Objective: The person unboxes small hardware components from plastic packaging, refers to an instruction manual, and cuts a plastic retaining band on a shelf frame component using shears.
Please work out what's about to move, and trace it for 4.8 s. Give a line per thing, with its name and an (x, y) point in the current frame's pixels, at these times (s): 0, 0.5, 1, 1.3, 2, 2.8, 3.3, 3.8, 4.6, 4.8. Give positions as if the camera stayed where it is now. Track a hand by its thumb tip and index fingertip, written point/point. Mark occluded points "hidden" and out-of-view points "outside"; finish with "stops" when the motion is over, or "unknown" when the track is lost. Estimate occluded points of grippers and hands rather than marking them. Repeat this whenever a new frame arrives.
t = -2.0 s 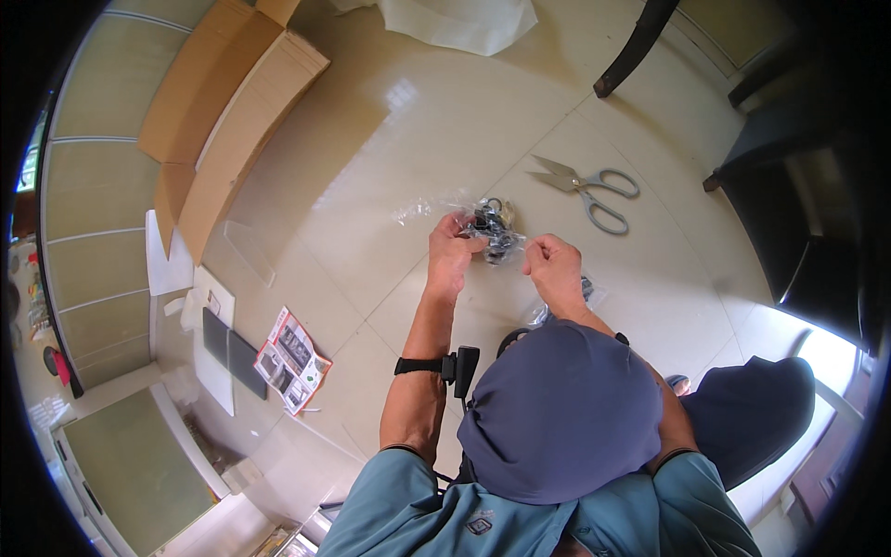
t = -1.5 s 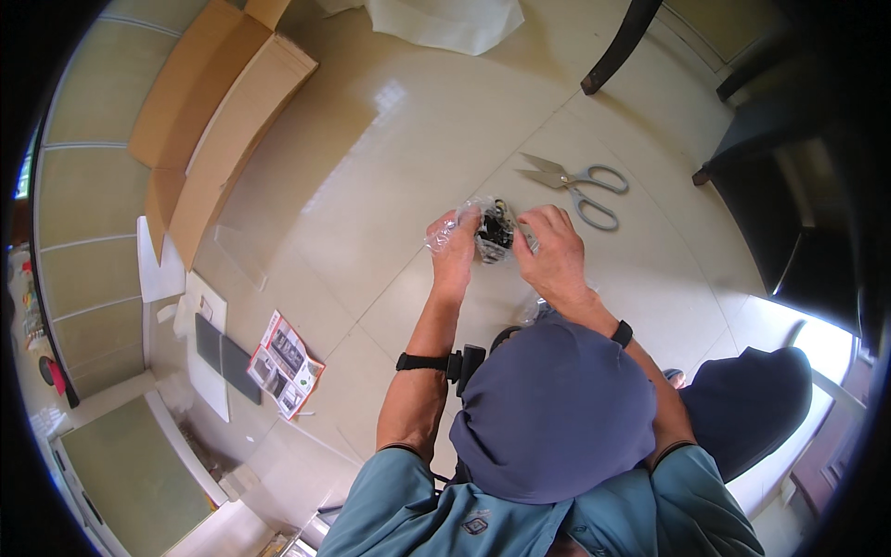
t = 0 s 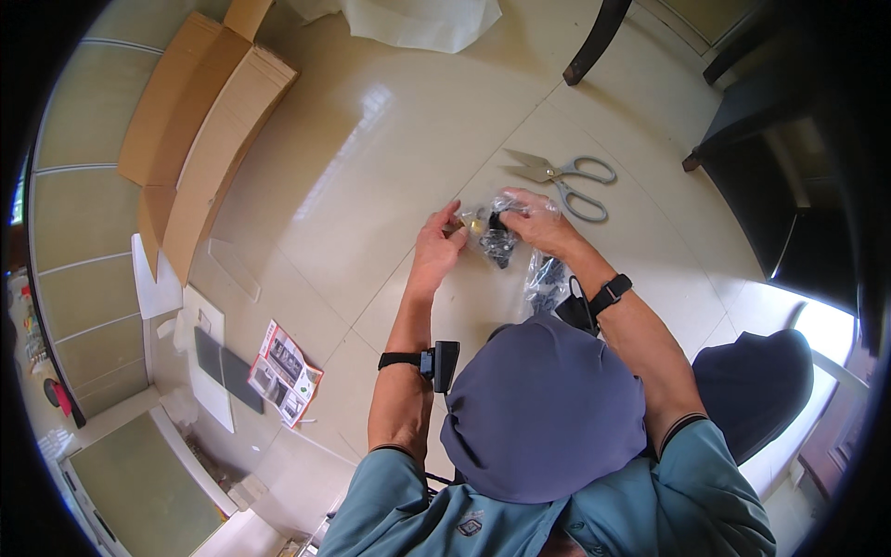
clear plastic bag: (498, 227) (494, 215) (485, 209) (488, 208) (358, 163) (371, 195) stops
bunch of small black and metal hardware: (497, 235) (499, 225) (488, 208) stops
wrapped gold knob: (476, 226) (474, 226) (475, 222) (475, 220) (477, 213) (477, 213) (472, 219) (438, 213) (505, 236) (486, 260)
left hand: (462, 225)/(458, 208) (463, 235)/(459, 243) (449, 231)/(445, 233) (452, 228)/(445, 229) (339, 208)/(342, 201) (466, 226)/(447, 212) (477, 227)/(464, 218) (433, 216)/(430, 206) (508, 231)/(521, 235) (484, 244)/(498, 252)
right hand: (503, 215)/(503, 199) (527, 259)/(536, 247) (528, 235)/(530, 237) (532, 234)/(537, 237) (558, 182)/(567, 207) (548, 233)/(554, 240) (545, 233)/(552, 242) (541, 229)/(550, 239) (515, 242)/(514, 226) (494, 265)/(490, 246)

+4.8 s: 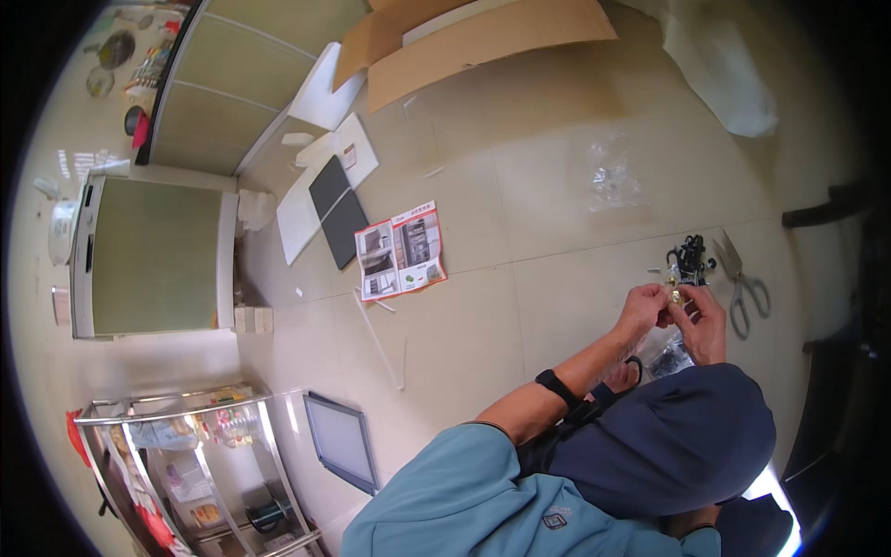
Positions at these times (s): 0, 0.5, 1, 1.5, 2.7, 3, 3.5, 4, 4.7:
wrapped gold knob: (675, 298) (662, 291) (670, 294) hidden (690, 298) (693, 285) (689, 295) (687, 292) (683, 287)
left hand: (667, 284)/(672, 298) (642, 285)/(648, 293) (651, 277)/(656, 275) (647, 272)/(652, 272) (681, 284)/(686, 280) (685, 281)/(690, 289) (681, 283)/(682, 293) (676, 295)/(675, 301) (676, 270)/(673, 289)
right hand: (673, 306)/(679, 290) (660, 305)/(661, 294) (673, 303)/(671, 298) (674, 297)/(671, 296) (693, 301)/(693, 294) (699, 297)/(701, 282) (691, 299)/(692, 288) (678, 306)/(679, 298) (695, 294)/(692, 287)

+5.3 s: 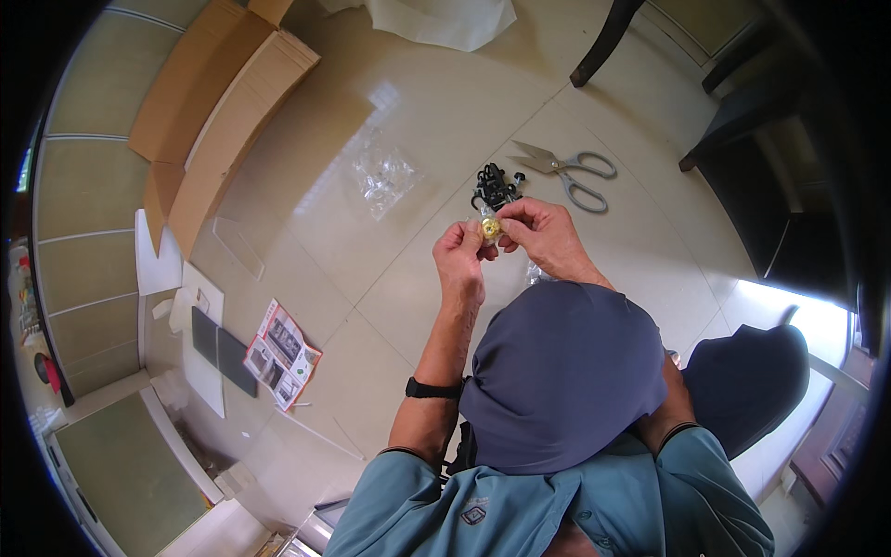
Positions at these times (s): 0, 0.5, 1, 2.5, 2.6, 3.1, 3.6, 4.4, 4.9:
wrapped gold knob: (490, 227) (492, 222) (487, 222) (439, 235) stops
left hand: (473, 218)/(484, 231) (470, 216)/(483, 226) (466, 215)/(478, 225) (462, 318)/(461, 313) (456, 333)/(446, 325) (343, 398)/(337, 396) (399, 388)/(368, 389) unknown
right hand: (504, 222)/(498, 220) (501, 223)/(497, 218) (502, 216)/(495, 218) (681, 431)/(682, 415) (680, 438)/(680, 421) (672, 419)/(662, 403) (610, 323)/(592, 313) (608, 259)/(597, 249) (598, 256)/(590, 249)

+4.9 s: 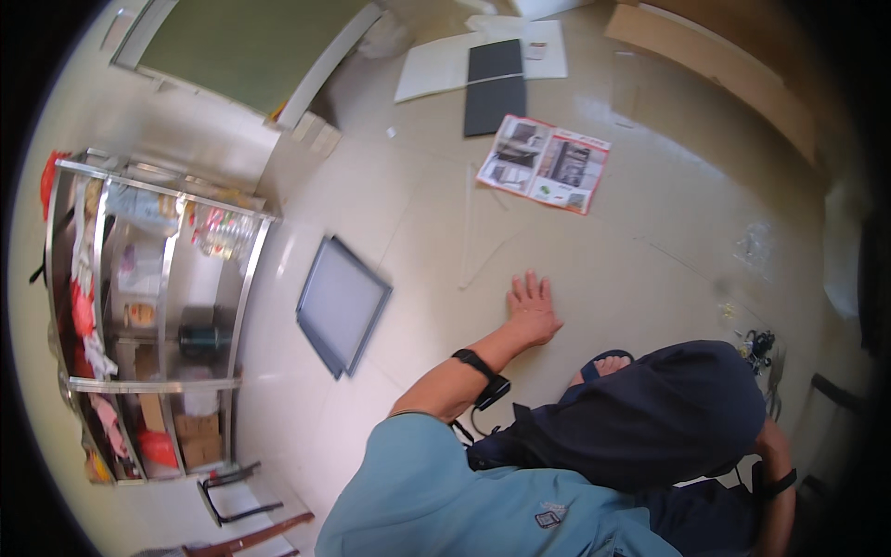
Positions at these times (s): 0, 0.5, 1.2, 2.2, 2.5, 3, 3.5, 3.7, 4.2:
red-bordered instruction manual: (544, 164) (552, 169) (595, 189) stops
banded dark gray panel bundle: (494, 85) (494, 85) (503, 87) (490, 117) (459, 107) (471, 129) (555, 138) (623, 170) (671, 230)
left hand: (559, 320)/(545, 278) (519, 168)/(497, 156) (530, 128)/(497, 114) (478, 170)/(460, 136) (434, 144)/(430, 143) (447, 158)/(447, 162) (501, 180)/(503, 180) (564, 208)/(565, 207) (615, 261)/(615, 257)
right hand: (733, 445)/(733, 436) (733, 457)/(733, 449) (745, 450)/(745, 443) (746, 441)/(746, 435) (752, 435)/(752, 429) (762, 434)/(763, 427) (764, 426)/(766, 416) stops

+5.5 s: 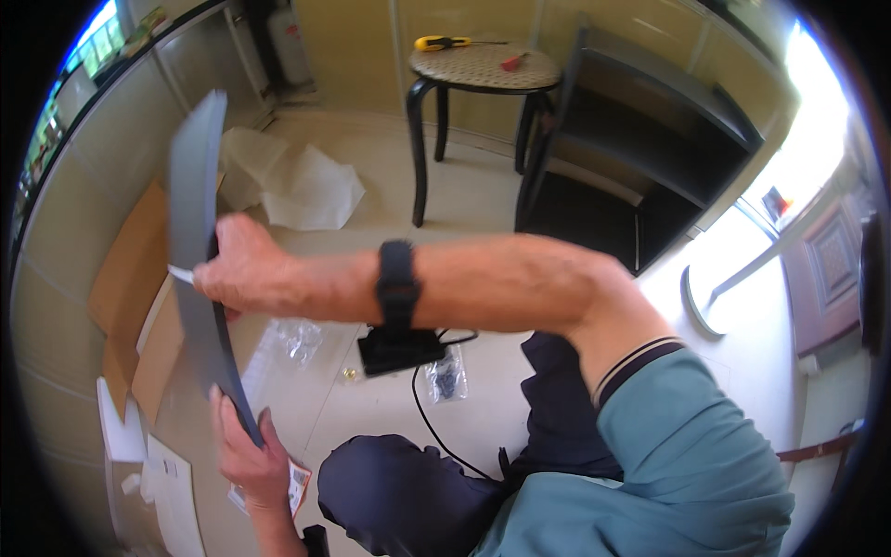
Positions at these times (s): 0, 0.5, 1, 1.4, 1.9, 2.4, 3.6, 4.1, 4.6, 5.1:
banded dark gray panel bundle: (199, 272) (579, 150) (599, 215) (587, 215) (581, 206) (577, 208) (567, 208) (567, 222) (344, 247) (239, 398)
left hand: (263, 413)/(224, 394) (351, 292)/(326, 238) (462, 357)/(460, 318) (456, 364)/(451, 330) (455, 362)/(446, 334) (451, 365)/(440, 339) (448, 369)/(438, 341) (448, 359)/(438, 331) (325, 340)/(310, 312) (276, 454)/(277, 455)
right hand: (205, 276)/(209, 275) (619, 179)/(615, 161) (617, 240)/(616, 230) (602, 238)/(601, 229) (599, 228)/(597, 219) (595, 225)/(593, 216) (591, 227)/(589, 219) (597, 241)/(599, 236) (435, 222)/(429, 215) (251, 386)/(252, 377)

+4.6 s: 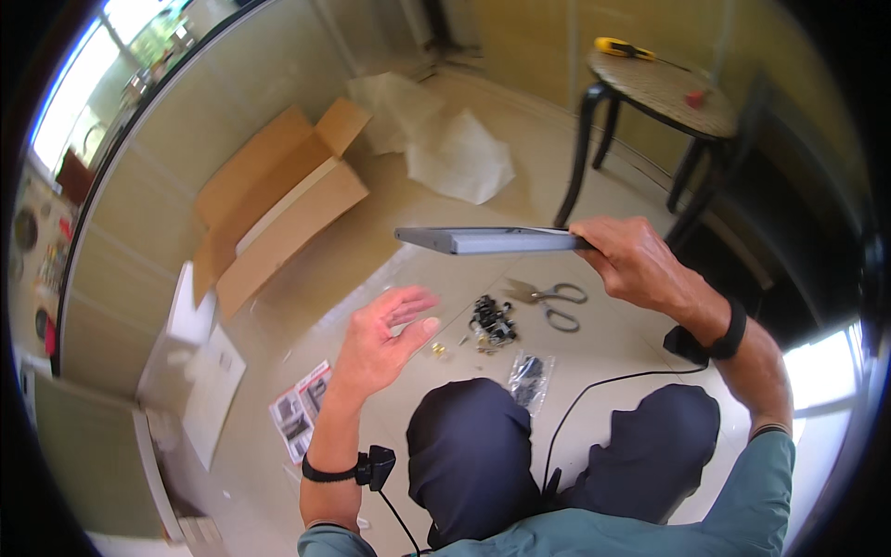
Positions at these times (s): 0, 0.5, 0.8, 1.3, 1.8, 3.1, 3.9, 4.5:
banded dark gray panel bundle: (490, 241) (326, 336) (352, 372) (377, 368) (367, 370) (360, 360) (370, 363) (367, 362)
gray-handled shears: (544, 301) (544, 301) (544, 301) (556, 293) (569, 296) (407, 368) (427, 363) (425, 360)
left hand: (436, 325)/(431, 291) (339, 393)/(339, 392) (351, 416)/(358, 407) (366, 402)/(370, 398) (338, 401)/(352, 397) (371, 413)/(375, 404) (386, 416)/(389, 409) (386, 414)/(391, 408)
right hand: (590, 250)/(588, 241) (343, 331)/(347, 322) (367, 347)/(367, 350) (571, 284)/(572, 272) (586, 306)/(587, 292) (408, 351)/(398, 375) (432, 348)/(414, 372) (427, 345)/(417, 368)

